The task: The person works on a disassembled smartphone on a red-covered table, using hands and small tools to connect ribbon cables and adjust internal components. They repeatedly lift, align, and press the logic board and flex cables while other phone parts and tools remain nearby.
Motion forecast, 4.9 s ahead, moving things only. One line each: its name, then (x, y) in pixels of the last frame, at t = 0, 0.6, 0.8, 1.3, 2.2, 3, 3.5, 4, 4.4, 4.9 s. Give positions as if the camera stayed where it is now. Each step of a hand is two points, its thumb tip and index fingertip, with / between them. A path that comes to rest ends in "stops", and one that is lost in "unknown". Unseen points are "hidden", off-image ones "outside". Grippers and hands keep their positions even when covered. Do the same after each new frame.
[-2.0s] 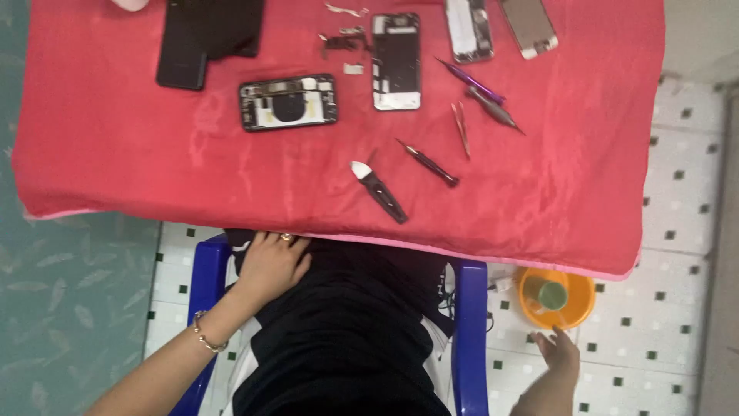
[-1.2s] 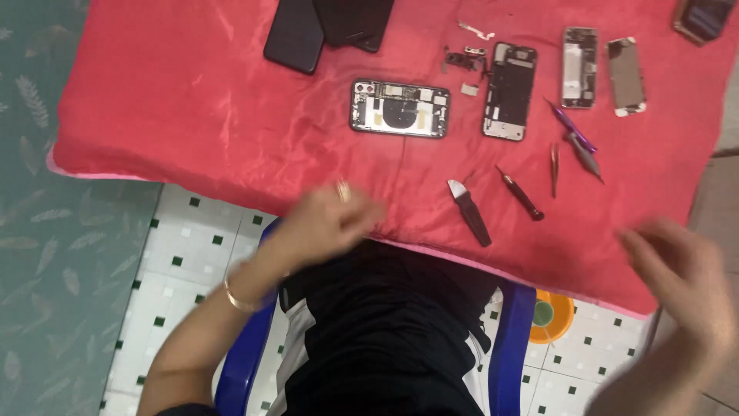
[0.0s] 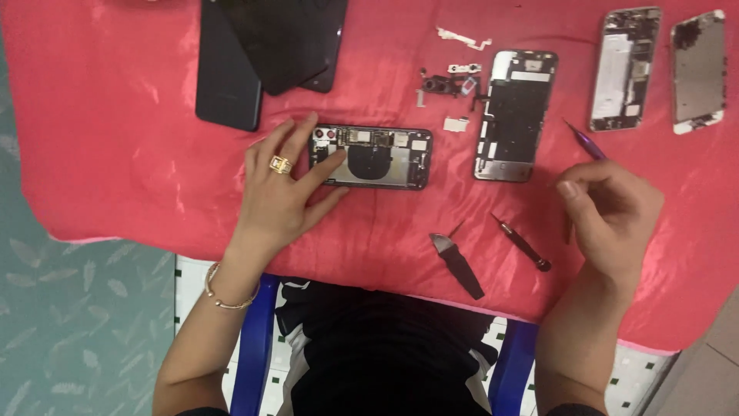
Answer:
open smartphone chassis with round black charging coil: (371, 157) (389, 154) (385, 152) (376, 163) (370, 171) (375, 167) (382, 171) (394, 171) stops
left hand: (346, 183)/(343, 153) (383, 149)/(382, 123) (400, 157)/(406, 116) (387, 157)/(390, 134) (309, 84)/(286, 126) (356, 157)/(352, 133) (370, 165)/(370, 140) (384, 158)/(386, 141) (380, 147)/(381, 130) (372, 131)/(376, 124)
right hand: (563, 179)/(562, 189) (531, 169)/(534, 183) (528, 165)/(528, 177) (521, 160)/(522, 166) (543, 157)/(545, 168) (535, 152)/(537, 163) (535, 157)/(536, 160) stops

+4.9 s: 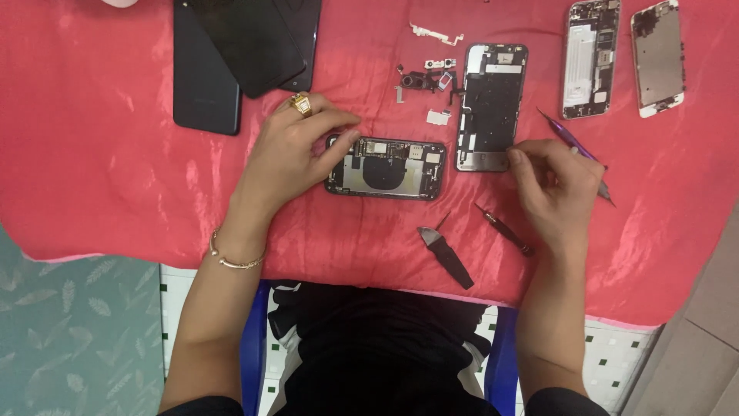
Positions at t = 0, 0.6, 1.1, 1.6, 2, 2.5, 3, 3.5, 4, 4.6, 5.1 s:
left hand: (358, 130)/(361, 123) (358, 138)/(357, 129) (345, 124)/(355, 114) (348, 126)/(354, 120) (352, 126)/(355, 121) (357, 132)/(361, 125) (354, 136)/(355, 128) (374, 158)/(367, 136) (376, 158)/(369, 137) (368, 166)/(363, 125) (334, 147)/(350, 130)
right hand: (513, 150)/(513, 152) (490, 153)/(490, 158) (491, 153)/(492, 162) (489, 155)/(489, 163) (487, 154)/(488, 162) (457, 157)/(461, 153) (417, 162)/(415, 148) (419, 163)/(416, 148) (413, 165)/(413, 150) stops

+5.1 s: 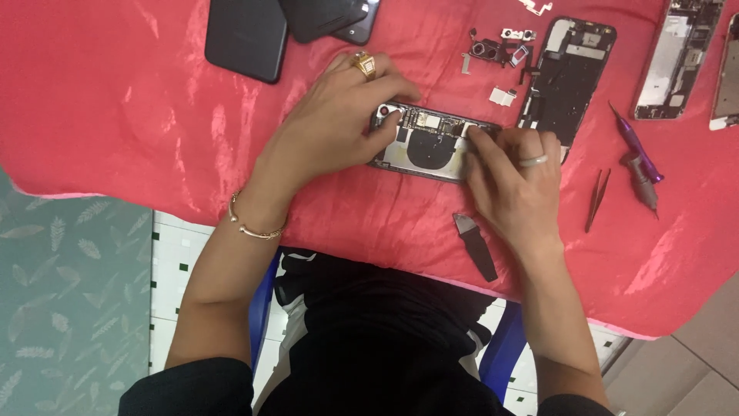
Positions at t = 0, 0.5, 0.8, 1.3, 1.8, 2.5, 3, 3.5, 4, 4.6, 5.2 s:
open smartphone chassis with round black charging coil: (434, 143) (429, 142) (432, 146) (440, 158) (444, 159) (444, 166) (446, 166) (446, 167) (451, 169) (448, 167) (448, 163)
left hand: (393, 115)/(415, 98) (385, 126)/(388, 121) (380, 134)/(392, 129) (388, 167)/(397, 159) (390, 169)/(403, 158) (387, 163)/(394, 169) (392, 170)/(399, 166) (393, 171)/(400, 166) (396, 175)/(401, 169) (390, 172)/(397, 163) (399, 170)/(399, 166)
right hand: (475, 147)/(474, 128) (478, 145)/(471, 128) (475, 144)/(471, 129) (474, 141)/(470, 129) (475, 141)/(474, 132) (476, 148)/(472, 136) stops

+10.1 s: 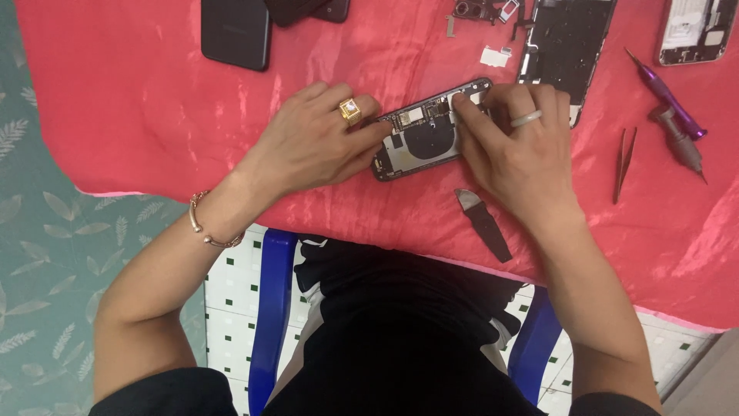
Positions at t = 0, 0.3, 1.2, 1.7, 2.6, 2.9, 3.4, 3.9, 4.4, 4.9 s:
left hand: (381, 140)/(380, 132) (379, 140)/(381, 132) (379, 141)/(377, 134) (368, 143)/(362, 128) (370, 138)/(370, 122) (370, 138)/(369, 125) (371, 136)/(369, 125) (370, 140)/(362, 125) (367, 137)/(366, 126) (365, 135)/(362, 128)

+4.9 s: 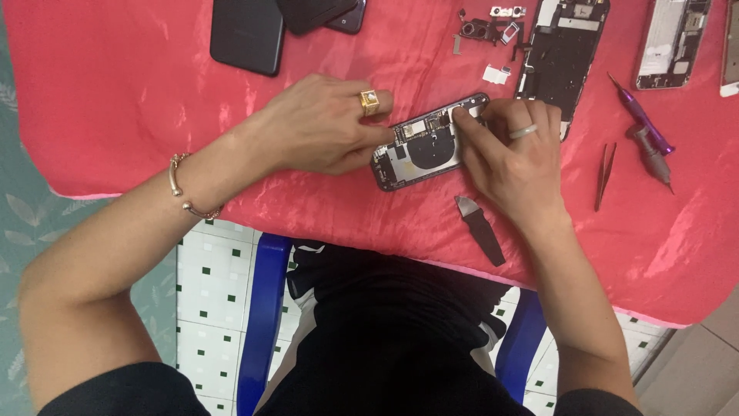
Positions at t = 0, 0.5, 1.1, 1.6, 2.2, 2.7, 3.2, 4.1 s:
open smartphone chassis with round black charging coil: (433, 141) (436, 141) (435, 142) (435, 143) (421, 127) (437, 119) (430, 120) (424, 121)
left hand: (379, 140)/(374, 133) (383, 150)/(381, 134) (385, 141)/(379, 132) (381, 146)/(381, 137) (389, 170)/(388, 173) (409, 179)/(422, 155) (427, 163)/(422, 149) (414, 167)/(415, 148)
right hand: (466, 124)/(459, 110) (469, 121)/(461, 110) (467, 121)/(461, 111) (450, 145)/(460, 113) (428, 111)/(409, 80) (441, 178)/(447, 165) (425, 189)/(435, 168) (418, 190)/(424, 168)

